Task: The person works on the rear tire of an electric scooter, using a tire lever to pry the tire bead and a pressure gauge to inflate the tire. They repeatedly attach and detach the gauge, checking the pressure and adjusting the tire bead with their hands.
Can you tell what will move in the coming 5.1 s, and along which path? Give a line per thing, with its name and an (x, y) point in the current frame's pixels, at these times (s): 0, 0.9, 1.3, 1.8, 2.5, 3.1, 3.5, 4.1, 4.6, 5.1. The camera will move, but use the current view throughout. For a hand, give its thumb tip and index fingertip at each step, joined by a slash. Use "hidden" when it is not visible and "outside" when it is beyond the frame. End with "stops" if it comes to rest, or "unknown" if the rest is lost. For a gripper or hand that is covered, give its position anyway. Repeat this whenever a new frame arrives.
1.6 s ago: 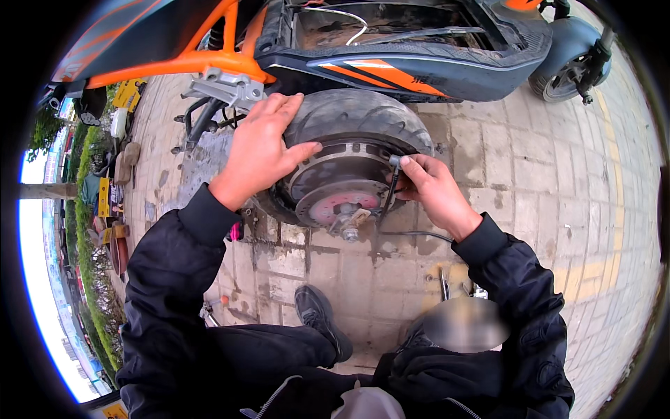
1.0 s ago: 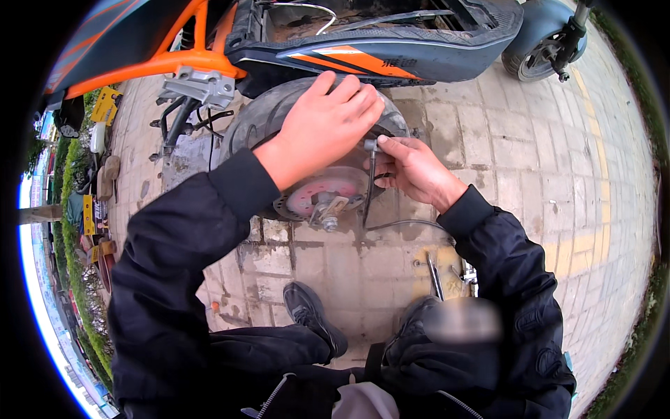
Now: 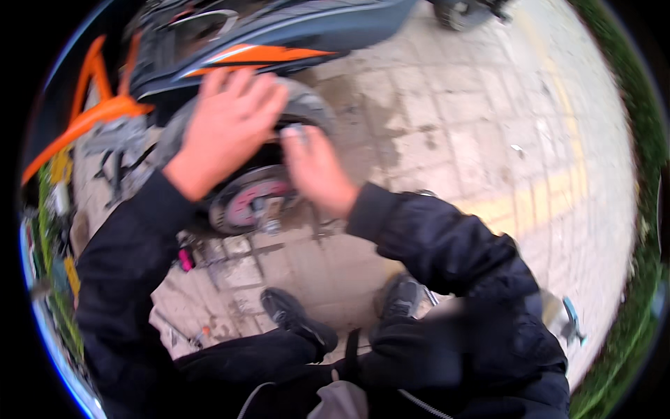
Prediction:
tire inflator gauge with black hose: (425, 197) (435, 203) (432, 202) (430, 205) (430, 204) (430, 204) (415, 207) (440, 203) (432, 201) (432, 201)
left hand: (263, 135)/(283, 87) (432, 257)/(444, 240) (435, 246)/(445, 234) (422, 226)/(435, 215) (431, 242)/(440, 228) (431, 239)/(439, 228) (431, 238)/(439, 228) (440, 241)/(444, 231) (434, 238)/(441, 227) (433, 240)/(440, 228)
right hand: (288, 132)/(285, 137) (271, 136)/(273, 145) (266, 136)/(269, 145) stops

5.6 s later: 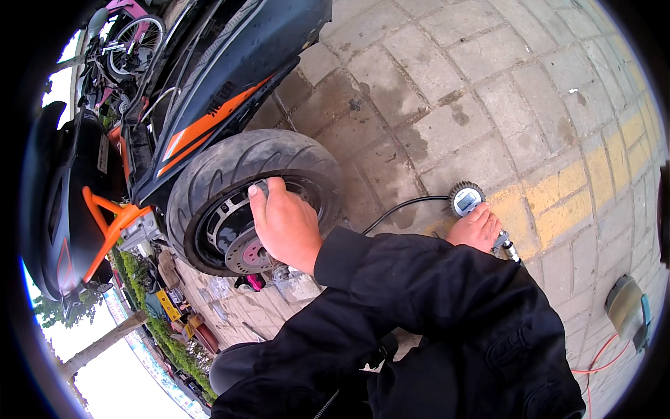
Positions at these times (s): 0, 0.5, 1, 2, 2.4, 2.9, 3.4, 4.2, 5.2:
tire inflator gauge with black hose: (467, 200) (467, 200) (465, 200) (468, 199) (469, 201) (464, 207) (440, 230) (480, 180) (531, 202)
left hand: (488, 236)/(496, 219) (489, 235)/(497, 219) (489, 233)/(495, 218) (486, 244)/(497, 221) (488, 246)/(498, 223) (444, 284)/(453, 263) (317, 324)/(316, 297) (323, 310)/(321, 287) (318, 298)/(316, 290)
right hand: (255, 189)/(271, 192) (255, 191)/(271, 192) (254, 191)/(270, 193) (250, 190)/(265, 193) (250, 192)/(266, 195) (278, 198)/(278, 175) (328, 150)/(319, 136) (499, 229)/(515, 214) (340, 305)/(330, 294)

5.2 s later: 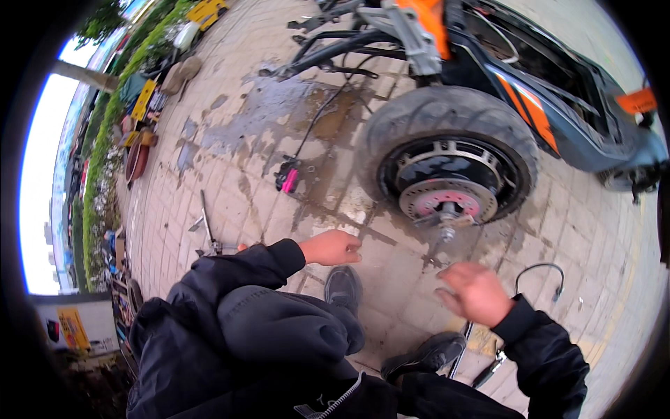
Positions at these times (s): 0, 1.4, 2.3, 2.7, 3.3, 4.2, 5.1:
left hand: (357, 261)/(354, 250) (365, 164)/(390, 141) (483, 206)/(504, 194) (481, 207)/(503, 194) (471, 217)/(498, 199) (474, 220)/(508, 214) (482, 210)/(505, 204)
right hand: (443, 294)/(446, 281) (469, 322)/(474, 309) (470, 328)/(470, 313) unknown

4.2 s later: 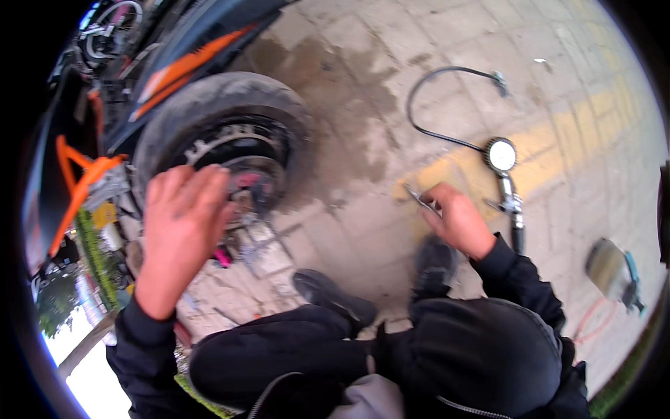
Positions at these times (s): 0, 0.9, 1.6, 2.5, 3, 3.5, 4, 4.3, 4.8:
small metal valve core tool: hidden hidden (264, 129) (237, 129) (237, 132) (236, 132) (236, 135) (237, 134) (342, 153)
left hand: (220, 210)/(221, 174) (231, 184)/(229, 160) (236, 137)/(229, 130) (235, 141)/(229, 132) (234, 142)/(229, 134) (234, 143)/(230, 136) (232, 144)/(228, 135) (232, 142)/(228, 135) (162, 225)/(162, 218)
right hand: (424, 215)/(426, 205) (413, 211)/(408, 202) (270, 129)/(270, 119) (250, 127)/(244, 118) (244, 129)/(250, 121) (263, 133)/(245, 125) (258, 138)/(248, 128) (260, 136)/(248, 127) (351, 158)/(344, 147)

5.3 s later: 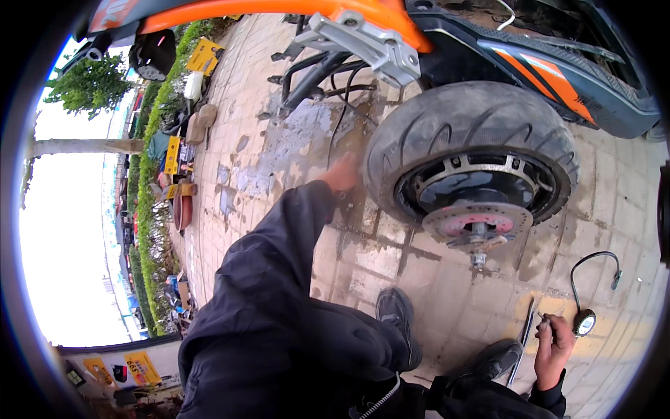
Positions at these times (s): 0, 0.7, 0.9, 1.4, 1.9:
small metal valve core tool: (542, 321) (531, 311) (532, 321) (544, 327) (543, 325)
left hand: (355, 177)/(358, 163) (352, 148)/(365, 130) (500, 229)/(541, 223) (518, 211)/(541, 197) (516, 223)/(538, 207)
right hand: (545, 324)/(545, 319) (530, 320)/(535, 313) (531, 329)/(537, 323) (542, 336)/(548, 328) (541, 333)/(547, 327)

